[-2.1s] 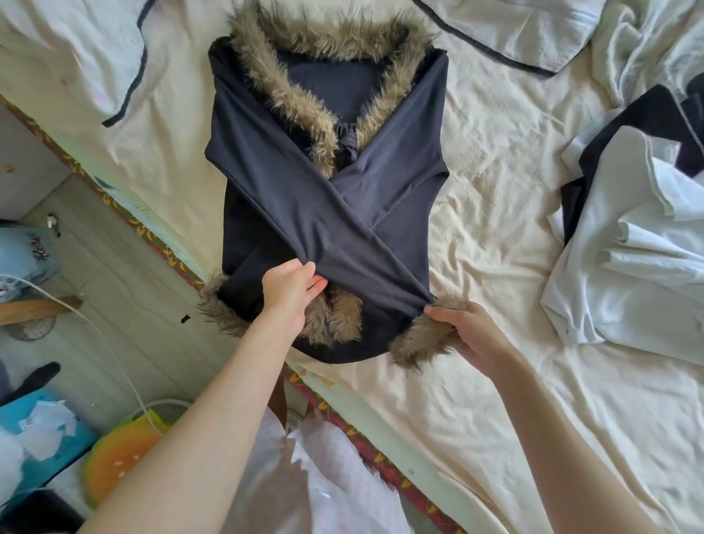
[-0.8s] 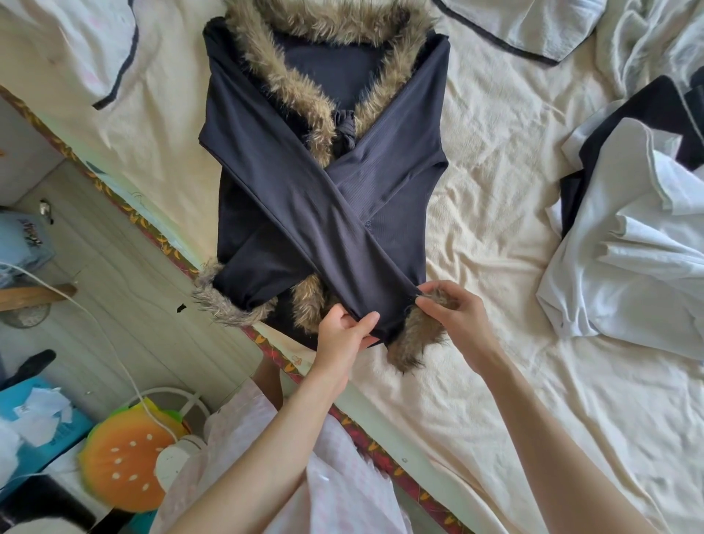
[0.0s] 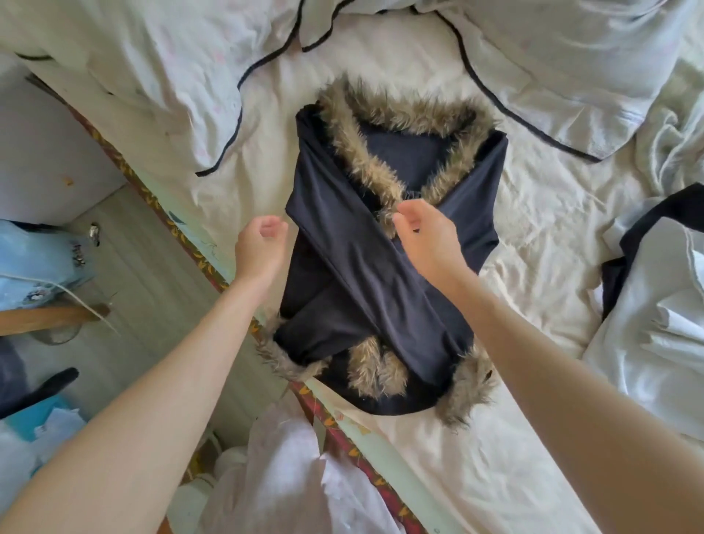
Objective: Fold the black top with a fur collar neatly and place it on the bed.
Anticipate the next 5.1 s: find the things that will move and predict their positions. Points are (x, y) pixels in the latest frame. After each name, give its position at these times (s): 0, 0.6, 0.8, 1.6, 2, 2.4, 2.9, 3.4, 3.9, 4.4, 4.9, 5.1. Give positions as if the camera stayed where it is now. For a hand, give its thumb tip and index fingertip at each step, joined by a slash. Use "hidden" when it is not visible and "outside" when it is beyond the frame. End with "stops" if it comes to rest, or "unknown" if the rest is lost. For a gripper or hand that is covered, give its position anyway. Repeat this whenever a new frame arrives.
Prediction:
black top with fur collar: (385, 259) (373, 242) (372, 237) (380, 248) (387, 249) (388, 255) (389, 265) (396, 320) (408, 250) (397, 230) (401, 213) (402, 217)
left hand: (283, 220)/(282, 216) (298, 187)/(291, 189) (289, 183)/(284, 193) (302, 251)/(297, 249) (297, 336)/(277, 320) (282, 351)/(280, 341) (271, 364)/(270, 361) (275, 379)/(264, 375) (286, 175)/(290, 182) (307, 176)/(299, 141) (292, 135)/(299, 140) (297, 135)/(302, 140)
right hand: (399, 212)/(395, 205) (301, 130)/(315, 142) (315, 110)/(314, 113) (371, 260)/(365, 243) (456, 374)/(457, 356) (474, 367)/(466, 370) (471, 391)/(472, 398) (508, 404)/(509, 412) (540, 244)/(549, 241) (490, 216)/(496, 199) (525, 184)/(509, 181) (518, 183)/(509, 185)

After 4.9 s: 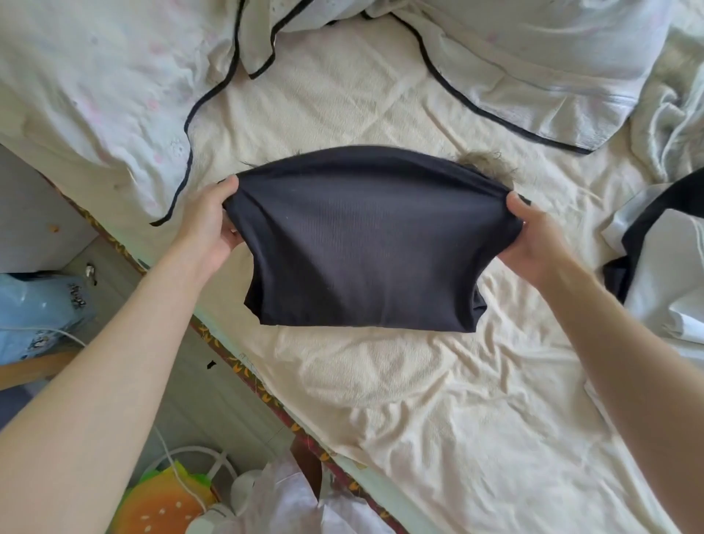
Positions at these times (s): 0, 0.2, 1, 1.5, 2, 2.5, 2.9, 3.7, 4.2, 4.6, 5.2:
black top with fur collar: (368, 242) (371, 246) (367, 247) (368, 245) (391, 292) outside outside outside outside outside outside
left hand: (239, 176)/(249, 179) (246, 174)/(253, 178) (251, 175)/(241, 190) (259, 192)/(265, 200) (253, 252)/(257, 262) (431, 451)/(400, 436) outside outside outside outside outside
right hand: (502, 195)/(486, 191) (496, 194)/(486, 196) (492, 204)/(478, 231) (469, 208)/(462, 221) (535, 299)/(530, 294) outside outside outside outside outside outside

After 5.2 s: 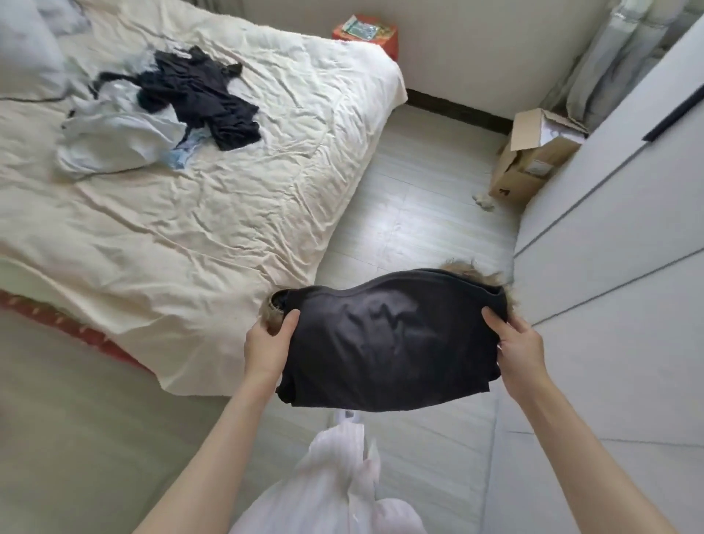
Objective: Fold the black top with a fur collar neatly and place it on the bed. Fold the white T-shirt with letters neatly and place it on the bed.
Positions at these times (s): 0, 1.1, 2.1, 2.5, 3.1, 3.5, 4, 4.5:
black top with fur collar: (391, 344) (243, 205) (234, 225) stops
left hand: (294, 308)/(290, 316) (177, 227)/(169, 230) (217, 270)/(212, 276) (181, 232)/(155, 236) (9, 406)/outside outside outside outside
right hand: (482, 308)/(481, 299) (262, 144)/(257, 141) (281, 189)/(284, 191) (225, 177)/(216, 164) (21, 311)/(30, 297) outside outside outside

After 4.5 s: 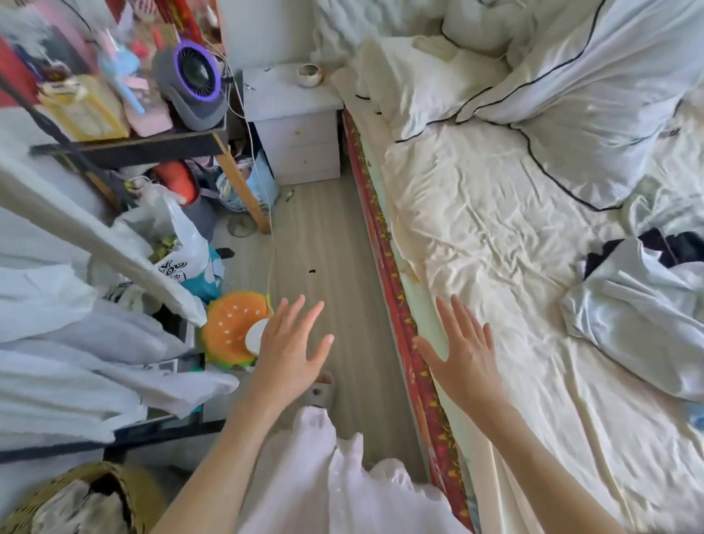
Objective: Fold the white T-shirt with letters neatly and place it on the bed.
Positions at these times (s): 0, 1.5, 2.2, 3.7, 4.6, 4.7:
white T-shirt with letters: (644, 319) (663, 327) (557, 298) (508, 328) (470, 262) (461, 262)
left hand: (334, 330)/(320, 298) (483, 267)/(504, 254) (511, 266)/(503, 265) (539, 284)/(542, 266) (442, 204)/(433, 209) (439, 195)/(427, 204)
right hand: (417, 332)/(439, 292) (567, 311)/(587, 316) (486, 287)/(480, 295) (595, 345)/(610, 363) (546, 310)/(538, 319) (545, 286)/(540, 294)

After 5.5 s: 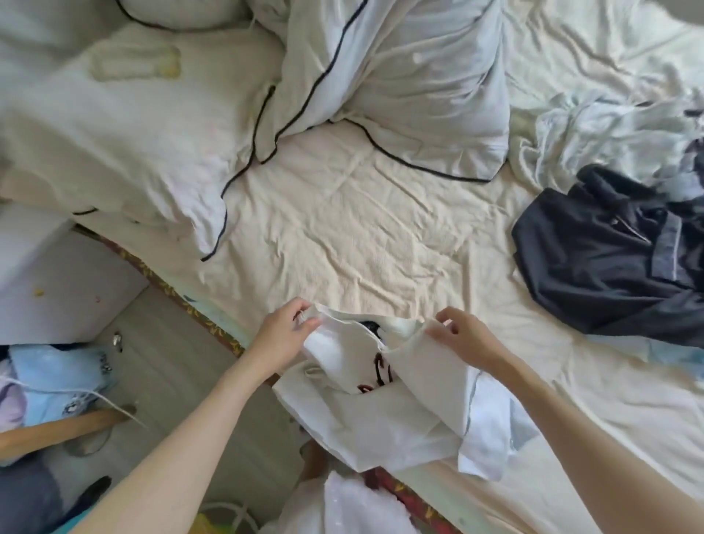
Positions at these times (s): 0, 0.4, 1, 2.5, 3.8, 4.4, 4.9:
white T-shirt with letters: (391, 396) (382, 378) hidden hidden (355, 290) (362, 267) (364, 270)
left hand: (320, 313)/(311, 301) (234, 203)/(207, 199) unknown
right hand: (427, 323)/(433, 326) (563, 166)/(632, 204) unknown

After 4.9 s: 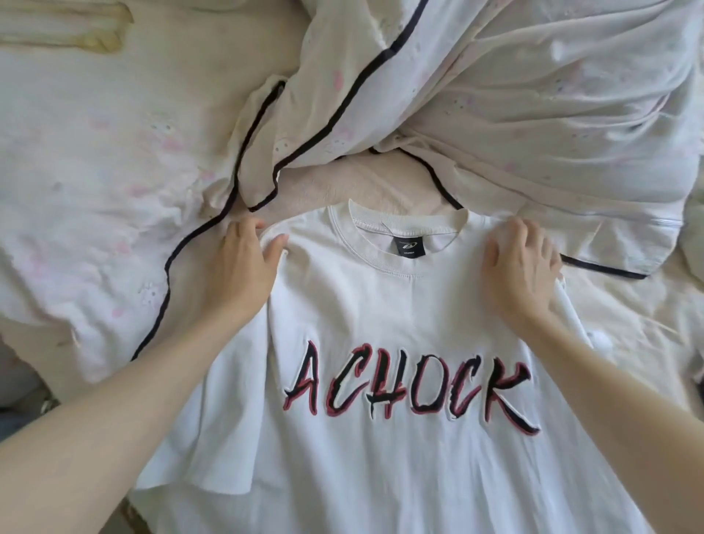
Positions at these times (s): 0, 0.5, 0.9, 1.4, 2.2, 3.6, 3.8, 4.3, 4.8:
white T-shirt with letters: (409, 429) (419, 473) (410, 506) (388, 528) outside (407, 496) (416, 499) (410, 511) (447, 504)
left hand: (280, 236)/(258, 225) (230, 421)/(196, 378) (175, 510)/(169, 513) outside outside (454, 462)/(453, 389) (452, 462)/(449, 388) (446, 328)/(450, 337) (571, 299)/(558, 319)
right hand: (499, 241)/(512, 223) (374, 498)/(392, 442) outside outside outside outside/(698, 438) outside outside (638, 487)/(640, 492)

